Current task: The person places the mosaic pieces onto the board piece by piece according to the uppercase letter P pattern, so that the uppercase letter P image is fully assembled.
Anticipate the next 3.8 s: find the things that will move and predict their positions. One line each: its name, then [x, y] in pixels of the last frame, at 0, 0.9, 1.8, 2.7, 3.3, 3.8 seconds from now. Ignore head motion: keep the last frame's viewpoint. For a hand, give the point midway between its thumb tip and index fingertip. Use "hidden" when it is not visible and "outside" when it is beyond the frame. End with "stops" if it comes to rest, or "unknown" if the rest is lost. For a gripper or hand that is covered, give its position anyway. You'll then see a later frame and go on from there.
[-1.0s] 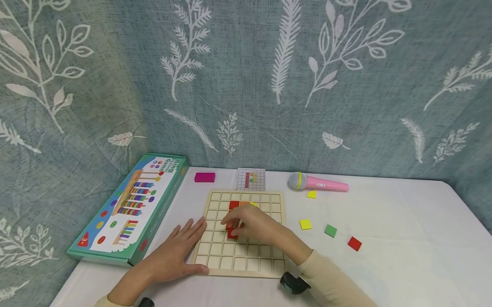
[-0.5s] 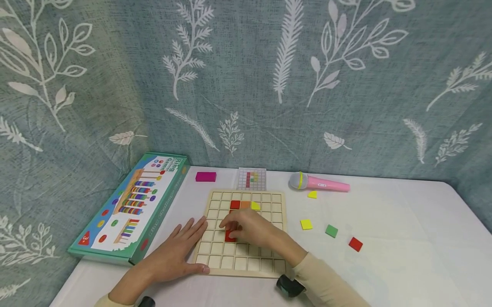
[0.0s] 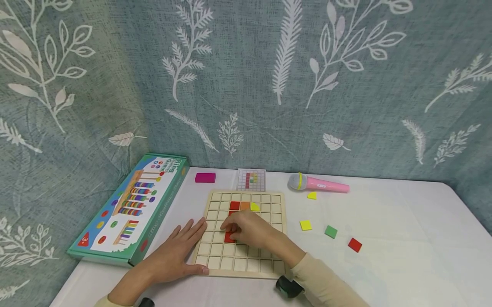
red square tile: [354, 245] hidden [354, 247] [361, 247] [341, 243] [303, 240]
right hand: [217, 231] [277, 217] [335, 240] [337, 242] [323, 234] [288, 231]

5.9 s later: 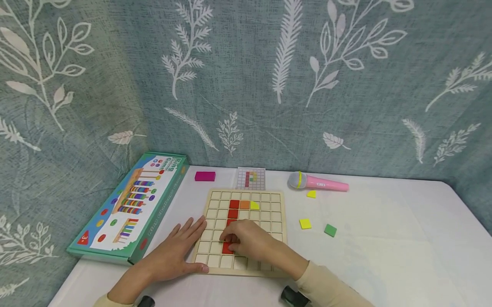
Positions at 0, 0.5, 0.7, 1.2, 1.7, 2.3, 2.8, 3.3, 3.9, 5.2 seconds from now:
green square tile: [330, 230] [330, 230] [330, 230] [330, 230] [329, 230] [325, 233] [296, 229] [261, 227] [242, 225] [241, 226]
right hand: [216, 242] [232, 235] [251, 228] [305, 220] [317, 225] [306, 225] [279, 221] [243, 219] [225, 219] [290, 198]

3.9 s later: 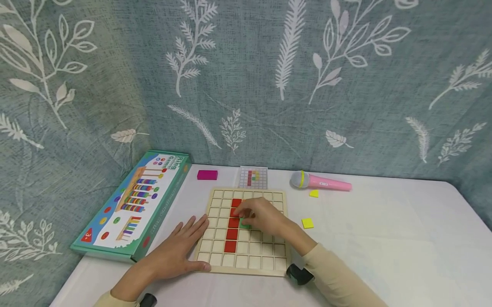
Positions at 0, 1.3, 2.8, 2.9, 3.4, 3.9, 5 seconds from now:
yellow quarter-circle tile: [314, 194] [313, 195] [318, 202] [319, 203] [323, 207] [321, 206] [264, 217]
right hand: [228, 217] [293, 196] [306, 200] [307, 201] [308, 205] [304, 204] [251, 212]

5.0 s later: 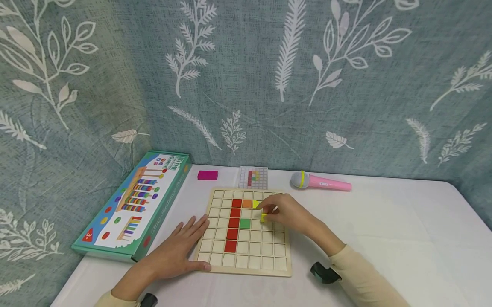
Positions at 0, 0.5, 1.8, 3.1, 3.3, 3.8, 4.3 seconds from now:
yellow quarter-circle tile: [264, 217] [255, 224] stops
yellow square tile: [308, 223] [308, 223] hidden [307, 223] [308, 224] [303, 225] [273, 213]
right hand: [251, 212] [241, 217] [275, 213] [290, 220] [292, 222] [288, 215] [258, 206]

